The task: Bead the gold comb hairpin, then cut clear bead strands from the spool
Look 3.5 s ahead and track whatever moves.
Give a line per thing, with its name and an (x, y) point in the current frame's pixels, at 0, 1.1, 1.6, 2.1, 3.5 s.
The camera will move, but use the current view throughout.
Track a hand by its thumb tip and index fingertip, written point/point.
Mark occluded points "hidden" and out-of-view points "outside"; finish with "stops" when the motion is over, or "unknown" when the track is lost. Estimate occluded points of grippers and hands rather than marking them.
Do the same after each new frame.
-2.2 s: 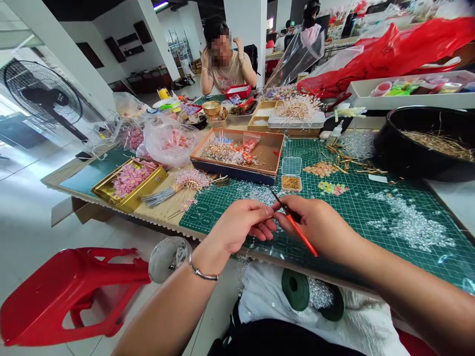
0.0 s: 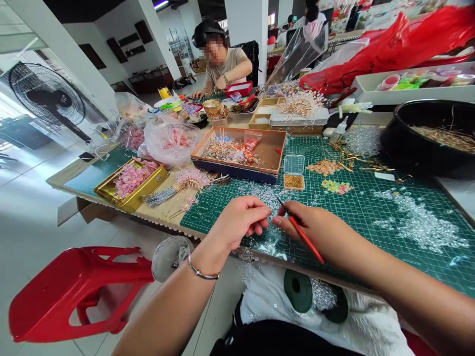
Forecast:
red-handled scissors: (300, 230) outside outside outside (370, 204)
clear bead strand: (251, 253) (251, 330) (209, 305) (231, 323) (244, 256)
left hand: (271, 211)/(269, 218) (209, 282)/(213, 294) (164, 291)/(168, 292) (222, 297)/(235, 281) (261, 220)/(264, 226)
right hand: (275, 223)/(282, 221) (460, 274)/(468, 284) unknown

